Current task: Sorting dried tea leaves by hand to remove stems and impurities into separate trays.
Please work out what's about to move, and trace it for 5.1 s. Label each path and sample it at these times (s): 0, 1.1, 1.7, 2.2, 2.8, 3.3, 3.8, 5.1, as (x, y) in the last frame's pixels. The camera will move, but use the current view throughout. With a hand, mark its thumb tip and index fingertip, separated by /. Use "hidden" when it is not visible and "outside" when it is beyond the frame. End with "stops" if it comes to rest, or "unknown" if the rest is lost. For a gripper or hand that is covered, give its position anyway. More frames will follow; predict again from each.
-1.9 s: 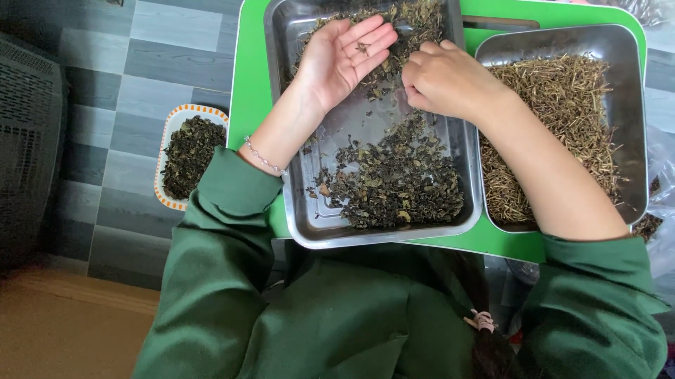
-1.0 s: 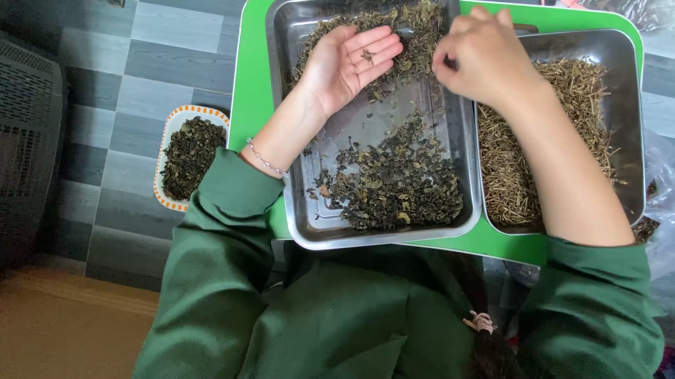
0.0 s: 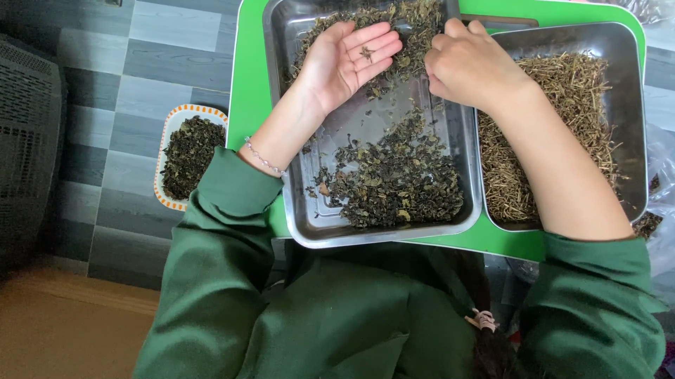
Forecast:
small bunch of tea stems: (366, 53) (368, 55) (383, 72) (349, 37) stops
left hand: (353, 24)/(390, 29) (353, 24)/(392, 32) (376, 34)/(406, 56) (334, 17)/(364, 7) (331, 16)/(362, 6) (332, 16)/(364, 8) (335, 15)/(368, 10) (329, 16)/(360, 7)
right hand: (435, 79)/(441, 72) (432, 76)/(440, 77) (395, 67)/(396, 64) (394, 99)/(374, 86) (390, 111)/(372, 100) (387, 107)/(387, 101) (381, 106)/(387, 102) (387, 95)/(379, 86)

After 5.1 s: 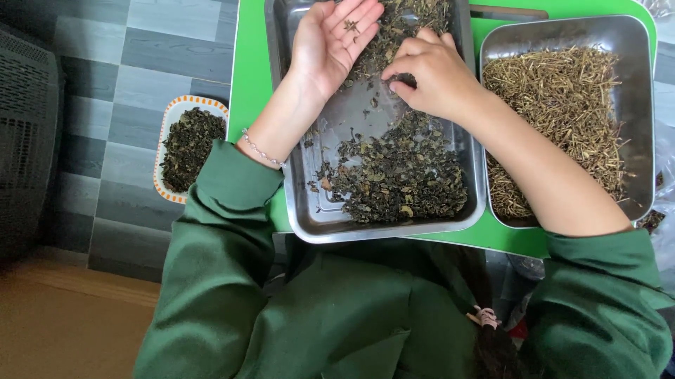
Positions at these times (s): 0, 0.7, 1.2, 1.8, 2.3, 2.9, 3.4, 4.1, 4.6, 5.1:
small bunch of tea stems: (351, 26) (353, 28) (364, 37) (380, 65) hidden hidden hidden hidden (379, 92) (351, 37)
dried tea leaf with stem: hidden (405, 152) (405, 146) (409, 120) (421, 93) (416, 104) (414, 102) (419, 110) hidden hidden
left hand: (333, 4)/outside (334, 6)/outside (350, 9)/(385, 7) (399, 39)/(411, 51) (417, 94)/(420, 91) (411, 103)/(417, 104) (408, 99)/(415, 103) (416, 113)/(415, 111) (401, 57)/(414, 93) (343, 2)/(375, 3)
right hand: (391, 87)/(383, 78) (410, 155)/(408, 151) (409, 149)/(407, 149) (420, 121)/(409, 122) (431, 100)/(422, 97) (427, 109)/(415, 108) (437, 105)/(422, 110) (428, 115)/(423, 119) (387, 76)/(391, 71) (391, 116)/(369, 97)

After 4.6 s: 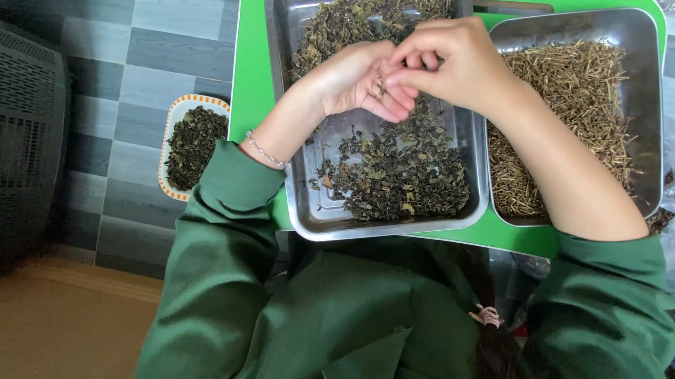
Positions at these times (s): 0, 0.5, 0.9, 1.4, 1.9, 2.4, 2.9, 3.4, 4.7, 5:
small bunch of tea stems: (380, 89) (352, 34) (347, 31) (349, 32) (349, 31) (351, 34) (363, 47) (370, 43) (349, 29) (350, 29)
left hand: (401, 53)/(415, 90) outside outside outside outside (344, 0)/outside (364, 10)/(395, 19) (364, 7)/(400, 12) outside outside
right hand: (387, 73)/(391, 67) (392, 113)/(370, 94) (395, 121)/(377, 110) (405, 98)/(386, 87) (392, 88)/(387, 77) (388, 83)/(392, 85) (411, 74)/(411, 74) (405, 37)/(411, 37) (385, 85)/(371, 71) (383, 90)/(379, 78)

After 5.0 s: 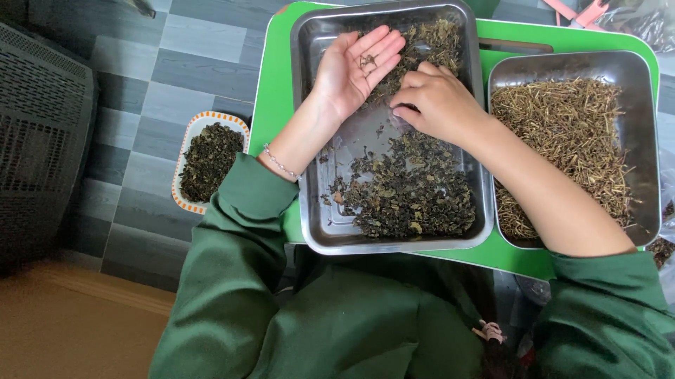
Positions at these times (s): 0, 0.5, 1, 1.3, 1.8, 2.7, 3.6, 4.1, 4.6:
small bunch of tea stems: (367, 61) (360, 73) (352, 85) (378, 82) (354, 64) (354, 60) (334, 53) (304, 63) (337, 54)
left hand: (357, 34)/(390, 30) (350, 52)/(373, 49) (344, 61)/(372, 59) (378, 54)/(404, 55) (347, 41)/(368, 34) (344, 39)/(363, 28) (323, 28)/(350, 21) (294, 44)/(311, 33) (328, 34)/(348, 26)
right hand: (396, 116)/(391, 105) (387, 119)/(390, 125) (379, 101)/(379, 105) (388, 91)/(386, 76) (399, 93)/(397, 78) (391, 122)/(395, 110) (379, 99)/(381, 92) (368, 97)/(364, 95) (390, 92)/(385, 92)

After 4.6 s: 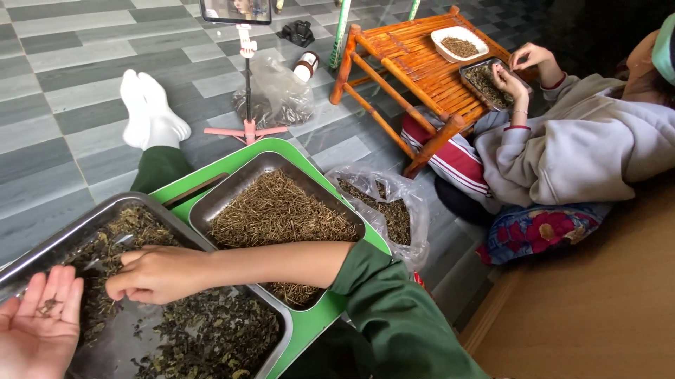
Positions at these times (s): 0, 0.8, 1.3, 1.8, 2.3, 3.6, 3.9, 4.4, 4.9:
small bunch of tea stems: (49, 307) (104, 308) (101, 306) (103, 305) (223, 224) hidden hidden hidden hidden
left hand: (18, 302)/(41, 278) (81, 290)/(96, 289) (79, 292)/(103, 282) (78, 287)/(121, 270) (211, 195)/(245, 203) (81, 302)/(80, 292) (102, 298)/(95, 288) (139, 298)/(143, 286) (133, 312)/(143, 311)
right hand: (131, 294)/(124, 301) (113, 299)/(95, 294) (111, 296)/(89, 291) (100, 249)/(72, 239) (251, 166)/(239, 167) (161, 285)/(163, 282) (163, 290)/(161, 283) (141, 291)/(139, 281) (156, 306)/(138, 301)

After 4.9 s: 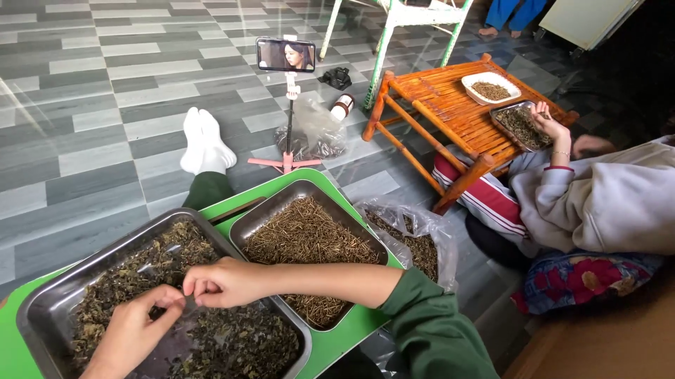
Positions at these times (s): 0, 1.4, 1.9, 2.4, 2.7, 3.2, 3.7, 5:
left hand: (179, 307)/(187, 308) (196, 322)/(199, 312) (194, 310)/(201, 306) (185, 316)/(195, 317) (182, 311)/(190, 312) (156, 297)/(161, 293) (127, 302)/(128, 292) (133, 307)/(133, 299)
right hand: (201, 303)/(187, 296) (291, 256)/(285, 251) (294, 243)/(293, 243) (305, 359)/(305, 363) (300, 340)/(299, 346) (264, 333)/(260, 344) (157, 320)/(157, 320) (162, 305)/(164, 300)

